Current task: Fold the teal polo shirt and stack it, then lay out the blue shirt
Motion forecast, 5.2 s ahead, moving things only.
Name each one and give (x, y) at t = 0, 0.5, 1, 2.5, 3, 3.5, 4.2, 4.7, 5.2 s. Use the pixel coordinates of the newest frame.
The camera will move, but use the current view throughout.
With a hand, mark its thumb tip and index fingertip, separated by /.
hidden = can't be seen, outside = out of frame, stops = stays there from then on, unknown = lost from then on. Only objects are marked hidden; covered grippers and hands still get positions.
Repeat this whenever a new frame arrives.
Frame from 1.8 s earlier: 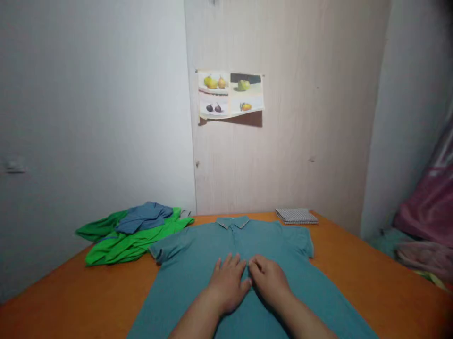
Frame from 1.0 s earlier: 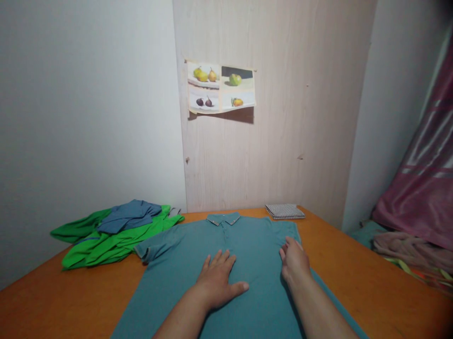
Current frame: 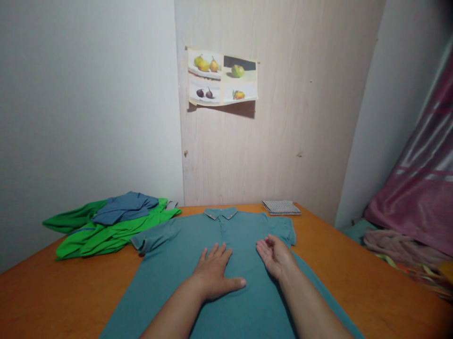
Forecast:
left hand: (246, 285)/(232, 251) (247, 290)/(232, 251) (245, 284)/(233, 251) (233, 262)/(231, 248) (233, 261)/(231, 248) unknown
right hand: (268, 236)/(268, 239) (276, 234)/(277, 238) (258, 233)/(257, 239) (235, 285)/(238, 260) (274, 323)/(274, 287) (277, 316)/(282, 286) (285, 323)/(290, 292) (272, 319)/(274, 287) (267, 303)/(271, 276)

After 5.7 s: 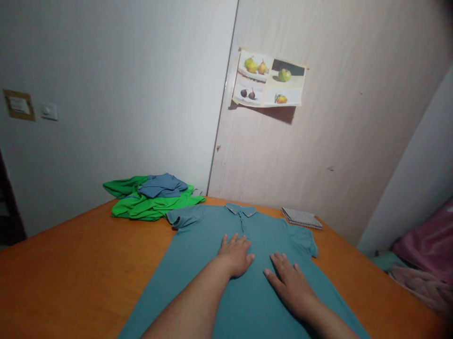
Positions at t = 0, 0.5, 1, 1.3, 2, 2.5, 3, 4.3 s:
left hand: (255, 256)/(252, 243) (256, 256)/(252, 244) (256, 258)/(253, 244) (253, 254)/(246, 240) (233, 241)/(223, 230) (230, 237)/(215, 228) (228, 236)/(219, 227) (223, 227)/(213, 221)
right hand: (266, 272)/(271, 257) (258, 251)/(262, 241) (259, 243)/(265, 234) unknown

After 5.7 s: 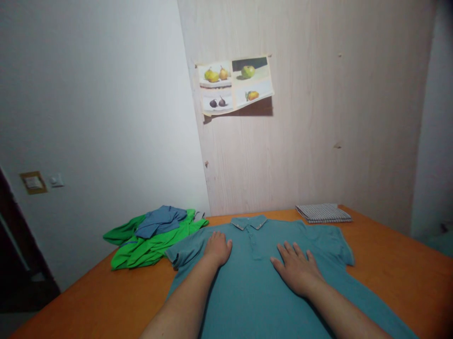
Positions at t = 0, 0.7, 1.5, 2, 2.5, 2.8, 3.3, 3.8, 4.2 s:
left hand: (231, 242)/(224, 237) (243, 240)/(234, 231) (231, 237)/(224, 233) (234, 252)/(227, 249) (241, 266)/(228, 254) (241, 266)/(229, 254) unknown

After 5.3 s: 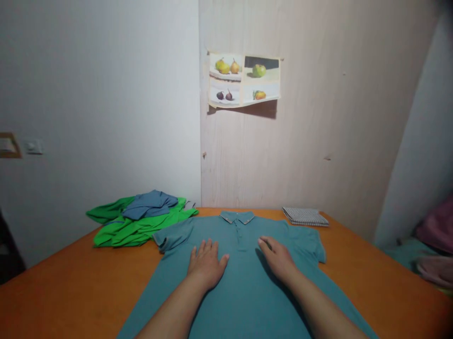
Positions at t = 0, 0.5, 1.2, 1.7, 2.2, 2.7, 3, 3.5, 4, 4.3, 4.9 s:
right hand: (260, 241)/(258, 239) (256, 258)/(257, 247) stops

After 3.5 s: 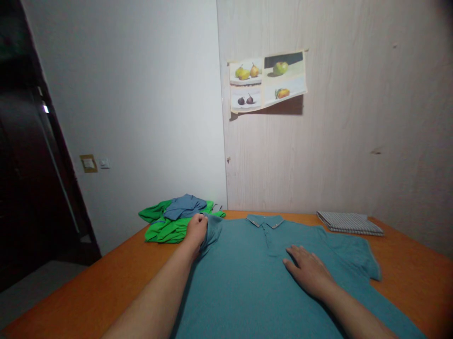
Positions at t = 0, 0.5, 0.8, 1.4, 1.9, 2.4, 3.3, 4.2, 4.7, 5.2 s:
teal polo shirt: (277, 282) (280, 285) (280, 285) (280, 285) (280, 285) (280, 285) (280, 285) (280, 285) (293, 290) (295, 290)
left hand: (209, 218)/(207, 221) (216, 222)/(216, 226) (213, 242)/(212, 241) (199, 250)/(202, 248) (202, 252)/(208, 254) (256, 240)/(256, 240) (303, 233)/(305, 229) (315, 240)/(315, 234) (321, 245)/(323, 236) (324, 249)/(325, 241)
right hand: (286, 262)/(287, 251) (286, 261)/(287, 251) (286, 261)/(288, 251) (286, 262)/(287, 251) (286, 261)/(287, 250) (284, 259)/(286, 248) (286, 261)/(287, 246) (366, 286)/(370, 281) (369, 250)/(380, 253) (358, 240)/(368, 241)

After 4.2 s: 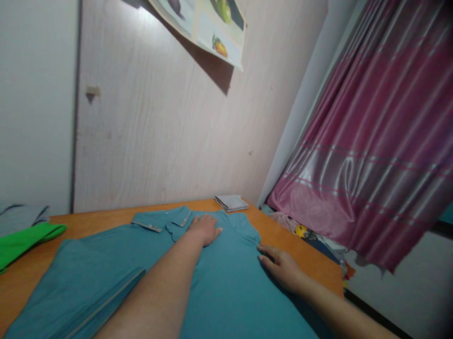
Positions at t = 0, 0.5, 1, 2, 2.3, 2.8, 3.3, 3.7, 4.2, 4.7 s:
left hand: (222, 230)/(218, 223) (227, 233)/(225, 223) (230, 236)/(226, 227) (220, 220)/(213, 221) (213, 226)/(210, 224) (215, 221)/(218, 217) (217, 219)/(221, 215) (227, 242)/(223, 233) (233, 236)/(228, 230) (232, 237)/(226, 226)
right hand: (260, 256)/(256, 249) (248, 225)/(251, 224) (244, 219)/(246, 218) (263, 238)/(259, 235) (255, 253)/(247, 243) (254, 247)/(250, 247) (258, 241)/(257, 246) (249, 249)/(253, 248) (243, 251)/(240, 242) (241, 244)/(240, 233)

